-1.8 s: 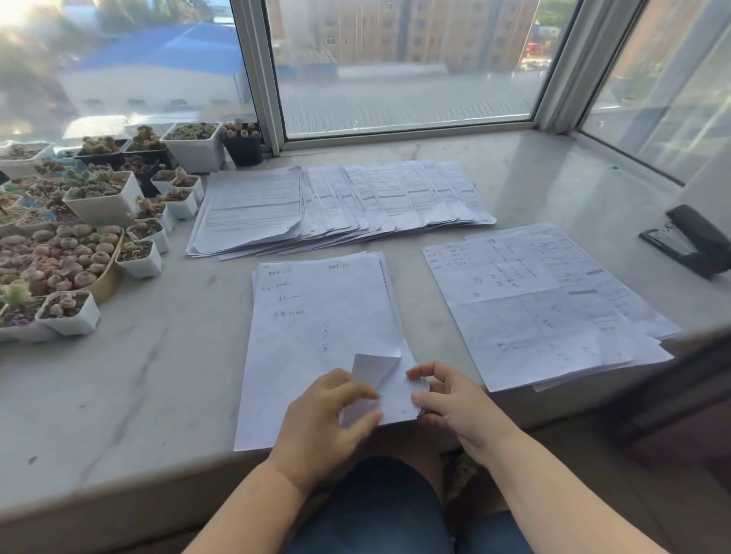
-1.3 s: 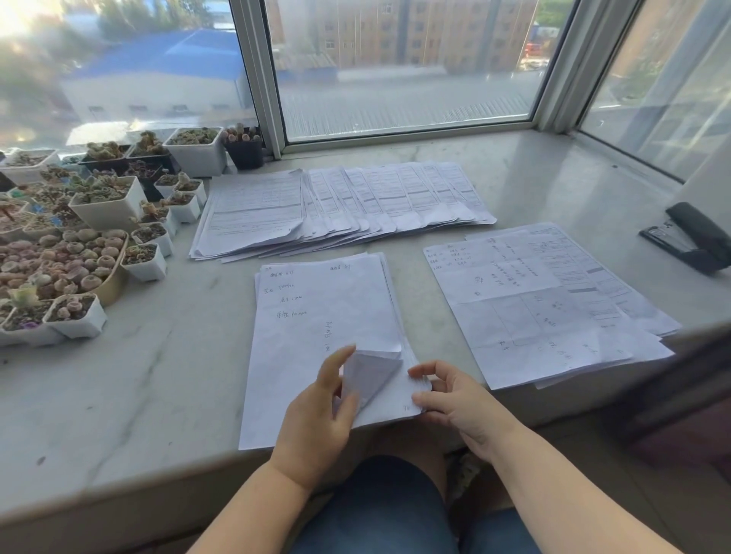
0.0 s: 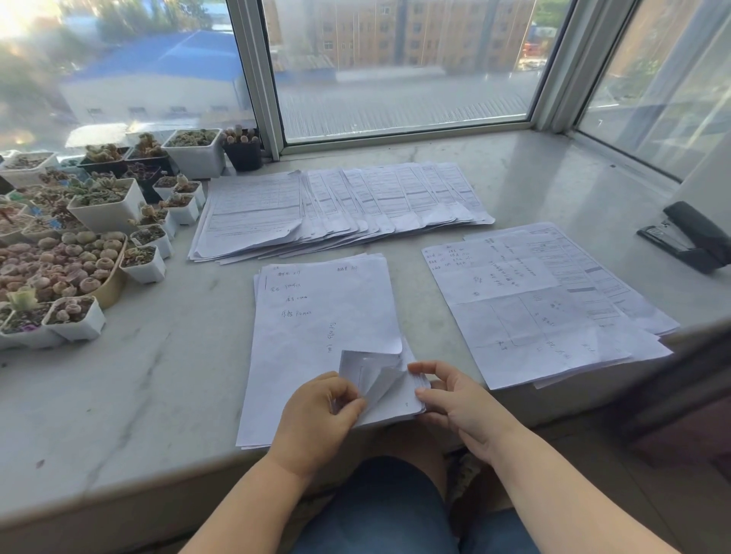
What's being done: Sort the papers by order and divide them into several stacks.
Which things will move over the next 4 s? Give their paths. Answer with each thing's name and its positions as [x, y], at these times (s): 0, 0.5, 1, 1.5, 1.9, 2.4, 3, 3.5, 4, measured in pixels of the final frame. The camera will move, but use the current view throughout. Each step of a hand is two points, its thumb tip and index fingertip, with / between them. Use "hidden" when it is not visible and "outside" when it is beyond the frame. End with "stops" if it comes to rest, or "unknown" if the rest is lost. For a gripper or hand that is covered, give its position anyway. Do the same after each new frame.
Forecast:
white sheets with a few handwritten notes: [324, 342] [330, 339] [323, 326] [550, 239] [598, 273] [622, 257] [618, 271] [627, 270] [628, 267]
creased sheets with handwritten calculations: [521, 306] [521, 306] [521, 306] [521, 306] [521, 306] [543, 295] [529, 297] [530, 292] [525, 290]
left hand: [362, 401]/[358, 413] [361, 392]/[354, 375] [333, 420]/[356, 370] [562, 369]/[560, 342] [566, 364]/[559, 353] [563, 346]/[541, 358] [558, 369]/[562, 370] [566, 392]/[570, 373] [545, 353]/[547, 333]
right hand: [413, 392]/[405, 369] [414, 399]/[404, 392] [408, 324]/[392, 356] [613, 302]/[607, 285] [652, 324]/[647, 310] [632, 330]/[632, 313] [624, 332]/[630, 310] [638, 326]/[646, 305] [649, 319]/[651, 309]

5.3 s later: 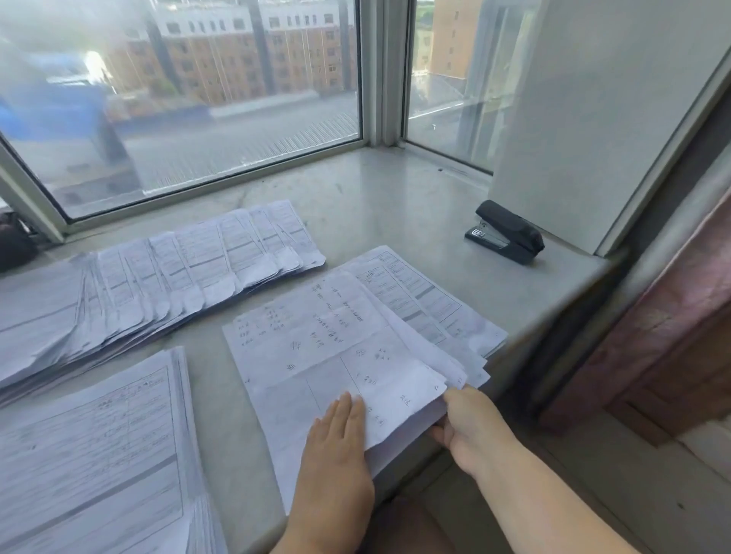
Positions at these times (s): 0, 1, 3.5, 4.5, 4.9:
printed form with dense handwriting: [91, 468] [91, 468] [178, 200] [60, 246] [125, 210]
creased sheets with handwritten calculations: [331, 366] [383, 331] stops
printed forms with curled corner: [37, 320] [37, 320] [13, 335] outside outside
left hand: [347, 435]/[349, 376] outside [43, 369]/[29, 346] [24, 370]/outside outside
right hand: [430, 382]/[416, 369] outside/[219, 530] [201, 257]/[196, 261] [40, 302]/[31, 299] [119, 257]/[110, 262]

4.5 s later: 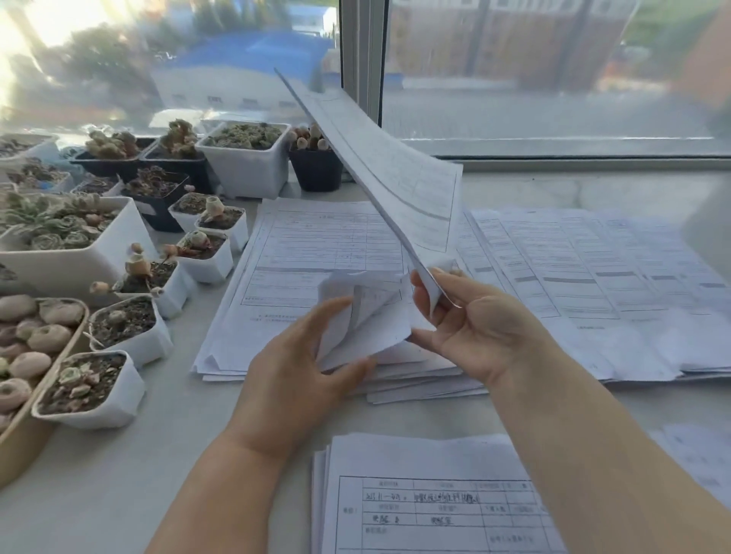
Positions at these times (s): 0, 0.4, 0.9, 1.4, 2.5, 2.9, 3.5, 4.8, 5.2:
printed form with dense handwriting: [394, 188] [494, 165] [352, 268] hidden hidden hidden hidden hidden hidden
printed form with table: [440, 508] [440, 508] [440, 508] [440, 508] [440, 508] [419, 547] [417, 542] [441, 501] outside
printed forms with curled corner: [314, 274] [263, 236] [310, 226] [316, 274] stops
left hand: [372, 360]/[355, 290] [251, 307]/[270, 319] [278, 315]/[284, 258] [363, 349]/[344, 308] unknown
right hand: [420, 274]/[427, 271] [538, 248]/[546, 257] [388, 309]/[388, 304] [531, 424]/[520, 415] outside outside outside outside outside

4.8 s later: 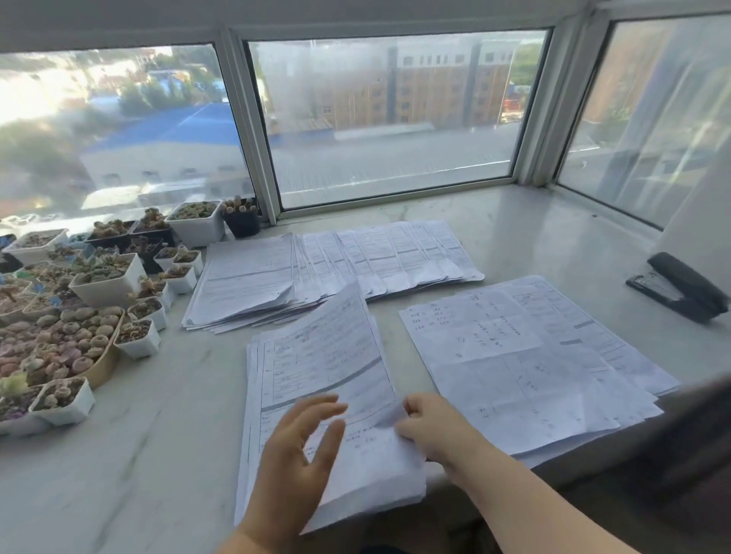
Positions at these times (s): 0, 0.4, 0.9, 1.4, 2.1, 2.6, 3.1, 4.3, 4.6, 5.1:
printed form with table: [331, 383] [467, 220] [395, 198] [361, 225] [356, 213] [373, 204] [364, 209] [367, 264] hidden hidden
left hand: [344, 415]/[351, 410] [344, 291]/[346, 270] [376, 294]/[362, 274] [369, 285]/[369, 280] [356, 284]/[356, 286] [360, 276]/[345, 290] [357, 272]/[351, 291] [333, 272]/[333, 251] [374, 294]/[372, 287] [369, 281]/[371, 271]
right hand: [405, 430]/[392, 431] [484, 261]/[478, 255] [404, 245]/[402, 235] [382, 257]/[375, 249] [377, 254]/[373, 244] [394, 239]/[394, 234] [388, 248]/[387, 243] [388, 267]/[379, 264] [402, 265]/[399, 265] [406, 397]/[405, 398]

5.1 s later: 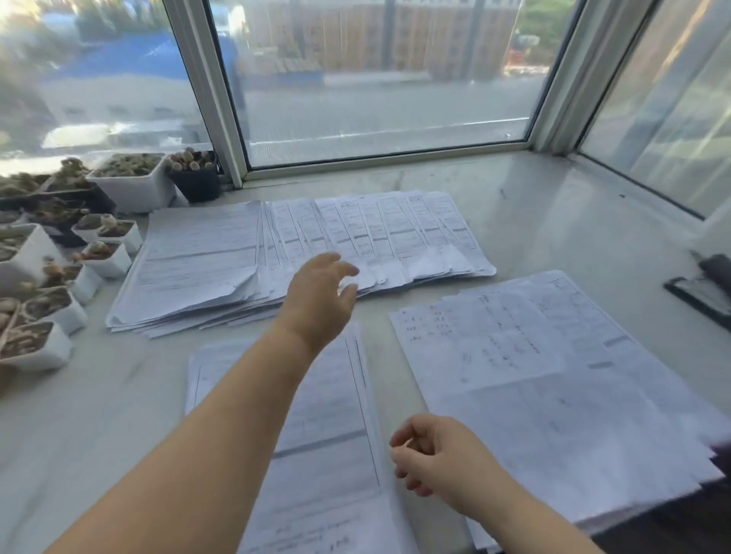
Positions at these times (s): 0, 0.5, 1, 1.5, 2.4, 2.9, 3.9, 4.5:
printed form with table and red marks: [303, 451] [303, 451] [284, 457] [284, 450] [290, 451] [306, 403] [482, 152] [409, 207]
left hand: [353, 284]/[356, 269] outside outside outside/[317, 528] outside outside [401, 284]/[392, 261] [362, 272]/[402, 239]
right hand: [396, 455]/[394, 457] outside/[407, 543] outside outside [390, 497]/[379, 526] [404, 466]/[402, 478] [492, 186]/[491, 176] [448, 243]/[444, 233]

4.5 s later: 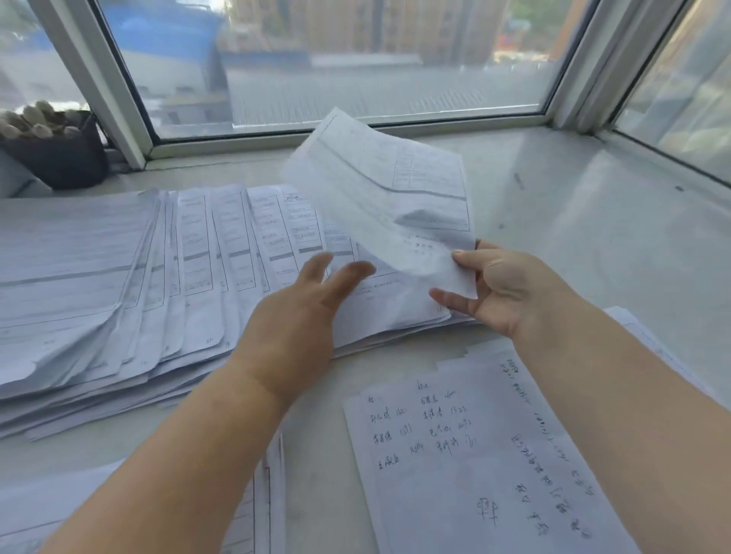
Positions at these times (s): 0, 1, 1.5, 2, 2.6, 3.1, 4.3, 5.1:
printed form with table and red marks: [388, 200] [363, 274] hidden hidden hidden hidden hidden hidden
printed form with table: [69, 514] [69, 514] [69, 514] [69, 514] [69, 514] outside outside outside
creased sheets with handwritten calculations: [485, 468] [485, 468] [485, 468] [485, 468] [485, 468] [485, 468] [485, 468] [487, 510]
left hand: [301, 315]/[369, 259] [288, 322]/[309, 265] [338, 319]/[342, 280] unknown
right hand: [446, 260]/[440, 245] [397, 280]/[382, 277] [432, 534]/[422, 539] outside outside outside unknown

